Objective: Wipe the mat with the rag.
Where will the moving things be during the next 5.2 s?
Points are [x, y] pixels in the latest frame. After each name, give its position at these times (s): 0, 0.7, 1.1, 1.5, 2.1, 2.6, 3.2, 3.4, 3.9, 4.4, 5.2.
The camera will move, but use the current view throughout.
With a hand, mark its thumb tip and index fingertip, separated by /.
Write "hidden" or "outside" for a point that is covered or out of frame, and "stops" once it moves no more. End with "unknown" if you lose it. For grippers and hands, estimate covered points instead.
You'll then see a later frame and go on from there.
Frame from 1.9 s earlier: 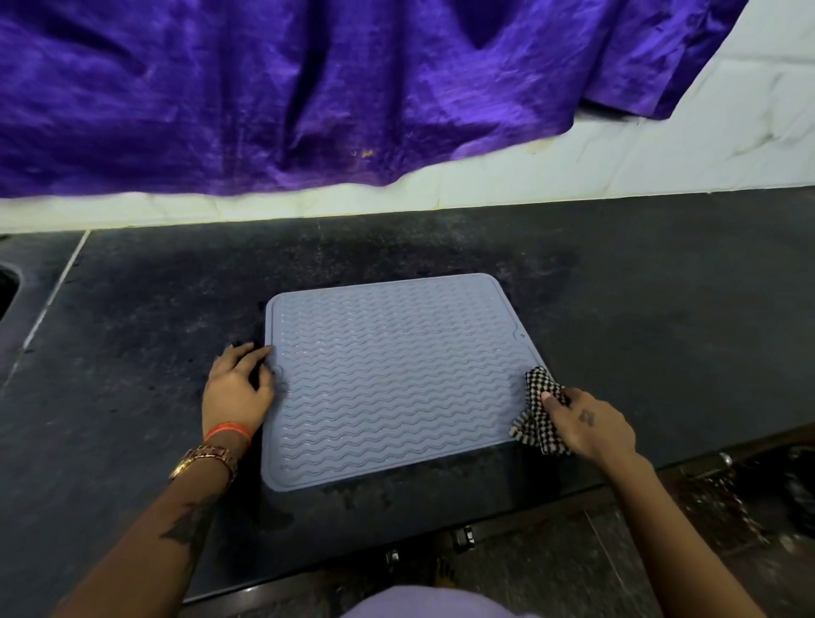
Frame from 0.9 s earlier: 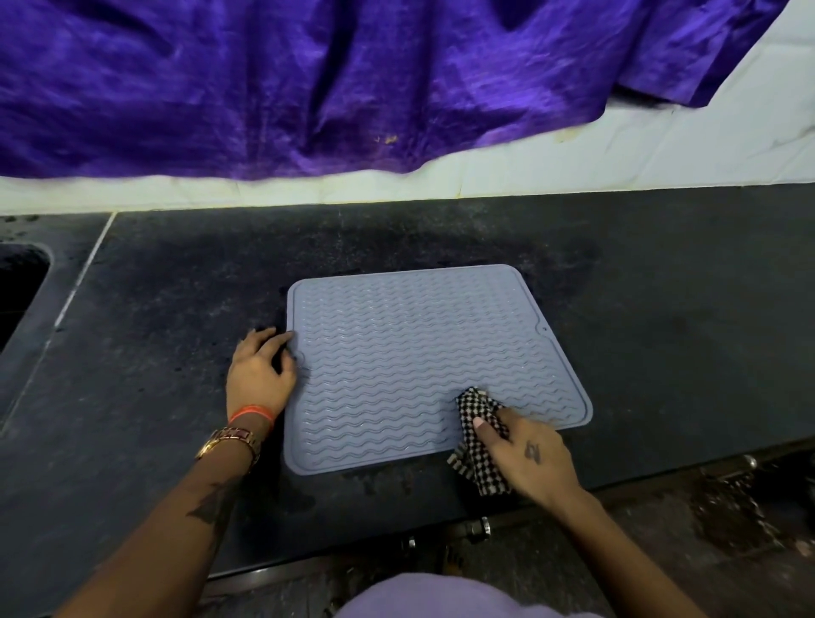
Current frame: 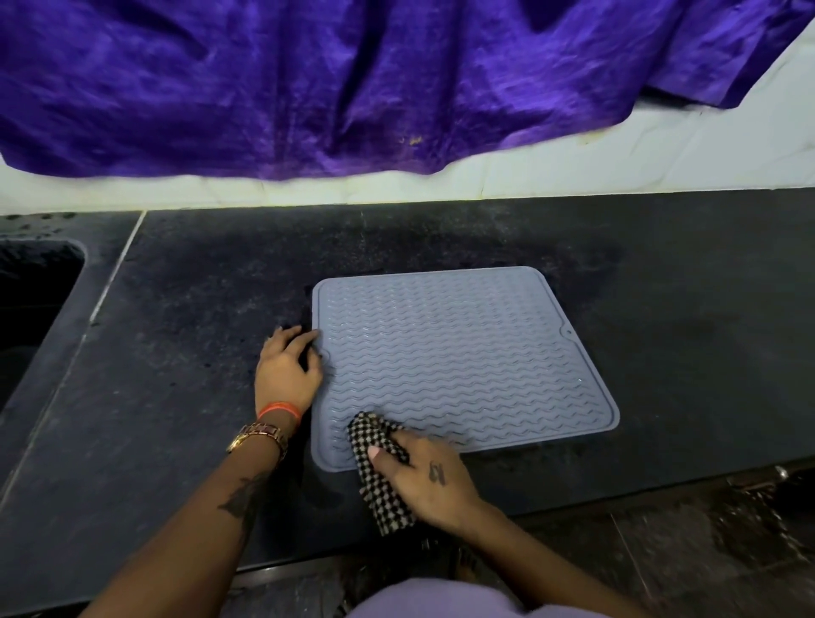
black and white checkered rag: [379, 471] [375, 397] [418, 379] [399, 322] [345, 285] [539, 280] [328, 348] [397, 331] [574, 331] [369, 348] [545, 354]
right hand: [371, 444]/[384, 442] [387, 375]/[365, 378] [422, 360]/[405, 374] [390, 308]/[404, 291] [364, 303]/[343, 285] [547, 298]/[543, 277] [333, 370]/[323, 337] [404, 347]/[398, 317] [577, 344]/[582, 320] [367, 368]/[365, 329] [546, 365]/[555, 337]

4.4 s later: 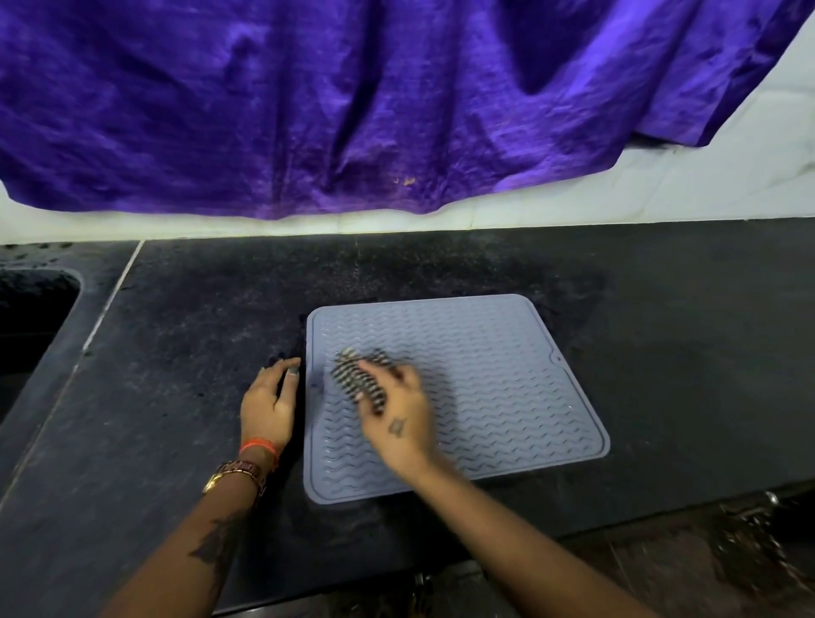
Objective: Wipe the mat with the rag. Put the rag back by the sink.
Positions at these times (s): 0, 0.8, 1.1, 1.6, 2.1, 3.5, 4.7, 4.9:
black and white checkered rag: [362, 377] [533, 381] [554, 382] [321, 443] [550, 416] outside outside outside
left hand: [293, 372]/[299, 362] [308, 388]/[310, 372] [305, 384]/[310, 372] [302, 374]/[309, 374] [315, 385]/[309, 374] outside/[21, 502] outside outside
right hand: [360, 396]/[357, 358] [536, 392]/[544, 363] [551, 381]/[566, 360] [327, 466]/[325, 426] [549, 431]/[555, 399] [67, 496]/[46, 493] outside outside

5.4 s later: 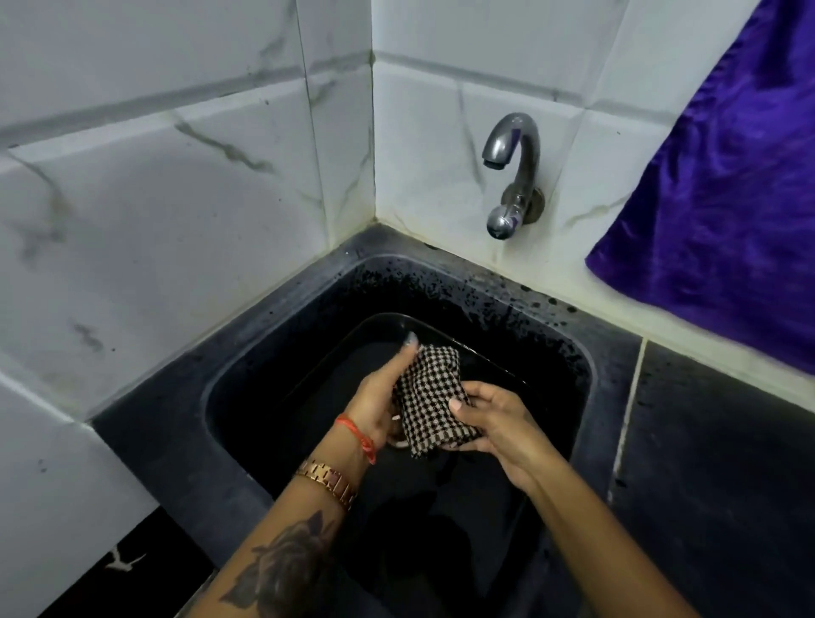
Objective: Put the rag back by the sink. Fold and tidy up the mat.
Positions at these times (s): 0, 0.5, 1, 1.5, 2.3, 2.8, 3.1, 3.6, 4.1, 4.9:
black and white checkered rag: [433, 399] [407, 305] [383, 245] stops
left hand: [416, 342]/[439, 366] [393, 289]/[406, 290] [370, 251]/[362, 227] [370, 242]/[359, 232] [635, 475]/[605, 440] outside outside outside outside outside
right hand: [445, 402]/[442, 389] [415, 314]/[412, 295] [390, 248]/[397, 240] [392, 249]/[399, 244] [720, 511]/[676, 487] outside unknown

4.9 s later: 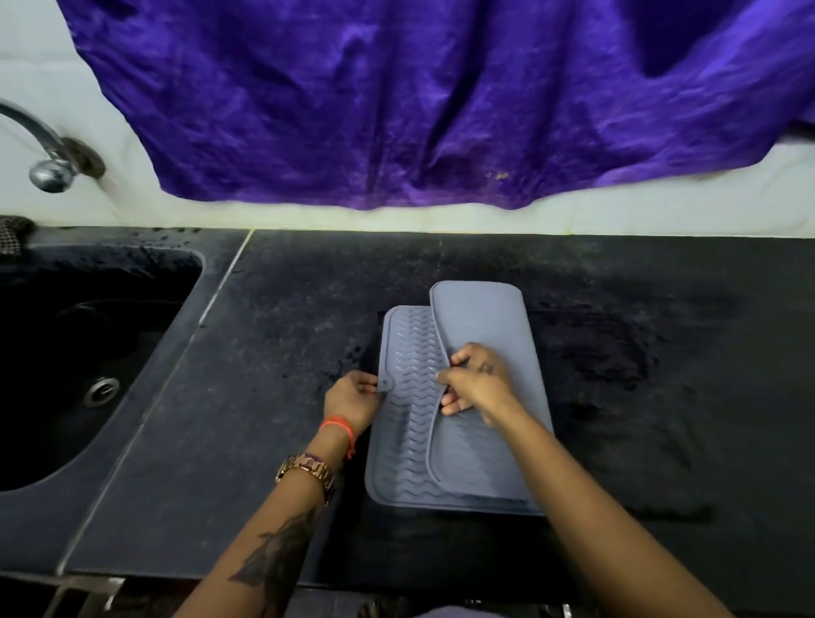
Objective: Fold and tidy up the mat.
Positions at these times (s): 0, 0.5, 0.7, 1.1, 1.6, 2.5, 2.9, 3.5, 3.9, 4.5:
grey ribbed silicone mat: [469, 400] [458, 399] [458, 400] [454, 399] [445, 386] [304, 399] [305, 404] [317, 401] [310, 401] [305, 400]
left hand: [382, 392]/[377, 385] [373, 388]/[380, 382] [380, 382]/[384, 383] [401, 374]/[390, 384] [376, 380]/[373, 371] [256, 461]/[223, 461] [257, 462]/[210, 434] [252, 470]/[254, 435] [244, 463]/[249, 450] [219, 398]/[232, 404]
right hand: [441, 375]/[449, 364] [385, 386]/[399, 379] [389, 395]/[397, 382] [501, 382]/[511, 384] [489, 375]/[483, 363] [313, 340]/[293, 328] [324, 356]/[323, 327] [365, 396]/[411, 354] [357, 441]/[397, 358] [371, 369]/[372, 358]

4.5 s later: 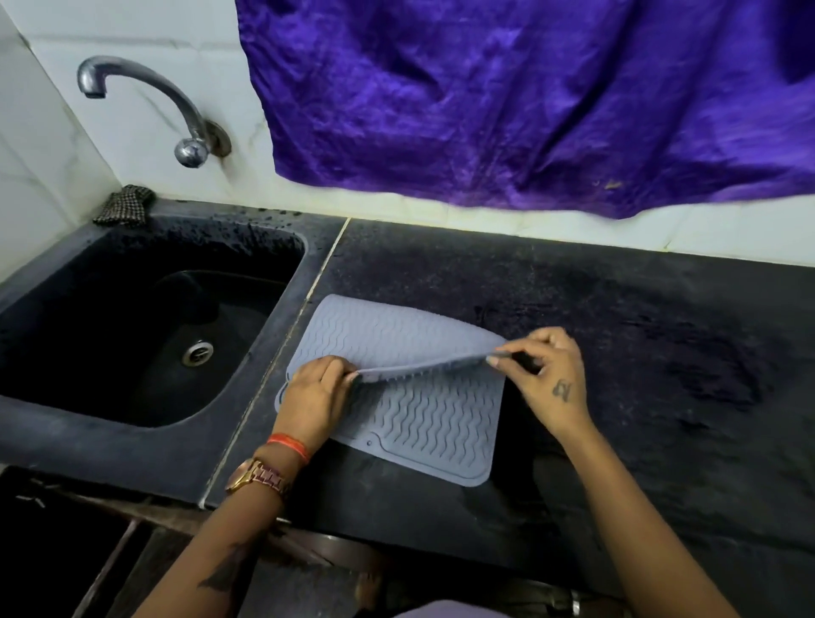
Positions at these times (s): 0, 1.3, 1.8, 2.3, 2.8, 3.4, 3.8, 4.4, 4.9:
grey ribbed silicone mat: [401, 384] [422, 352] [421, 356] [413, 336] [401, 337] [399, 339] [398, 338] [391, 335] [391, 330]
left hand: [358, 367]/[353, 376] [400, 260]/[411, 247] [387, 273]/[366, 255] [354, 254]/[355, 253] [339, 263]/[333, 267] [339, 263]/[325, 271] [330, 286]/[311, 291] [307, 345]/[300, 341] [304, 334]/[294, 330]
right hand: [494, 357]/[496, 347] [511, 280]/[508, 289] [507, 311]/[524, 308] [501, 284]/[508, 287] [477, 274]/[485, 279] [471, 279]/[479, 281] [468, 321]/[478, 317] [467, 379]/[476, 346] [472, 366]/[488, 342]

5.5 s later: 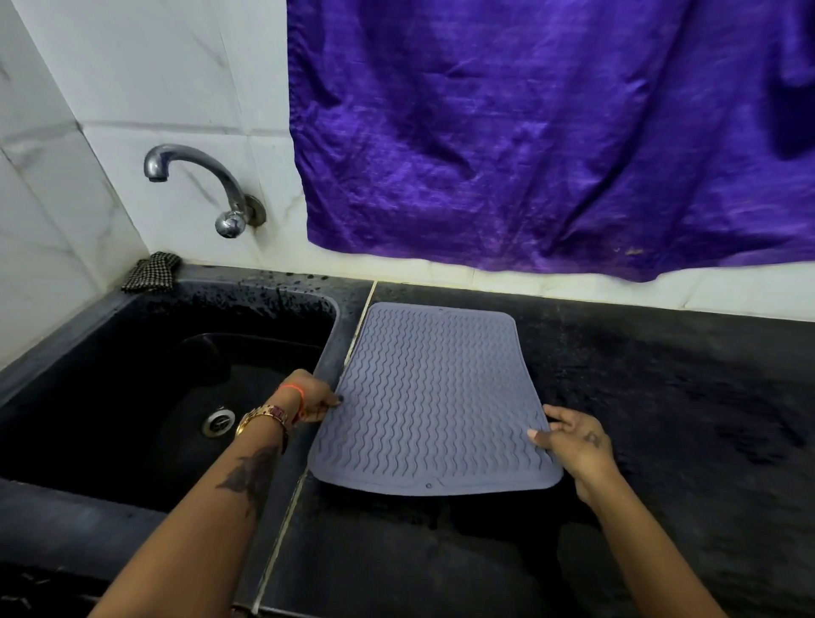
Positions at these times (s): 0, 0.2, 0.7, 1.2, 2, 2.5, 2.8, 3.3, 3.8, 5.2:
left hand: [339, 405]/[331, 400] [345, 414]/[330, 405] [344, 415]/[329, 404] [343, 415]/[330, 403] [334, 421]/[315, 417] [331, 425]/[315, 422] [327, 425]/[312, 418] [357, 443]/[355, 410] [371, 442]/[357, 423] [383, 423]/[358, 409]
right hand: [527, 433]/[539, 409] [525, 456]/[531, 431] [524, 462]/[537, 427] [523, 467]/[535, 430] [519, 471]/[529, 430] [524, 467]/[534, 424] [525, 478]/[528, 439] [488, 492]/[491, 447] [481, 455]/[492, 425] [489, 357]/[495, 336]

